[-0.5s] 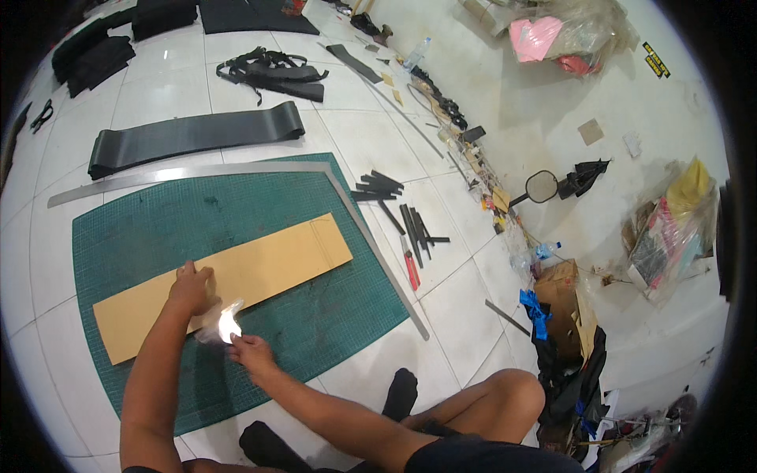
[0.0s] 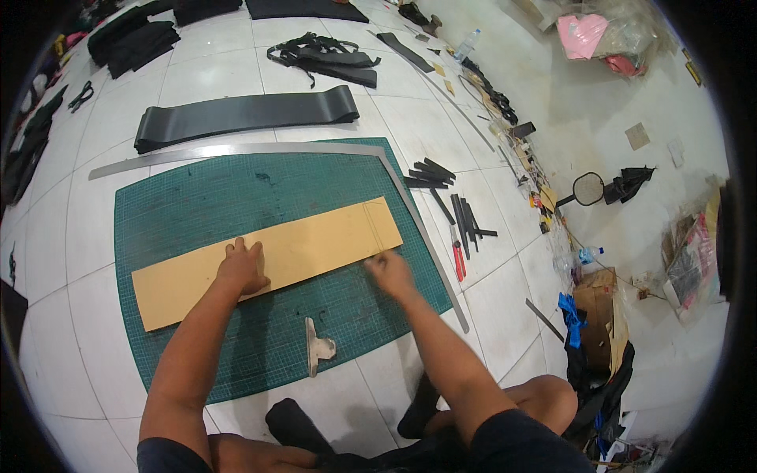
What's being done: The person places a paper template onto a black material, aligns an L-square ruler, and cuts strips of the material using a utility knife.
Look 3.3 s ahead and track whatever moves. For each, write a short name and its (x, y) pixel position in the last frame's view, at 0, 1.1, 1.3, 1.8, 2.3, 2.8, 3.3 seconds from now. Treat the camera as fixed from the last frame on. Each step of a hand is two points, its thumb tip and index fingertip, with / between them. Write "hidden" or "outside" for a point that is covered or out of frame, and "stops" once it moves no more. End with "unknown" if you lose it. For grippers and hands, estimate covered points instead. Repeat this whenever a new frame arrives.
long tan paper template: (274, 257) (352, 234) (443, 229) (505, 300) stops
rectangular black material strip: hidden (194, 299) (266, 263) (265, 261) (260, 265) (252, 259) (223, 283)
left hand: (267, 284)/(256, 244) (168, 251)/(147, 242) (145, 289)/(123, 287) (157, 302)/(138, 299) (139, 290)/(143, 295) (133, 288)/(134, 291) (114, 226)/(111, 236)
right hand: (362, 268)/(376, 263) (496, 218)/(498, 215) (559, 269)/(558, 269) (568, 346)/(568, 350) (551, 329)/(563, 323) (545, 306)/(553, 300) (513, 255)/(521, 247)

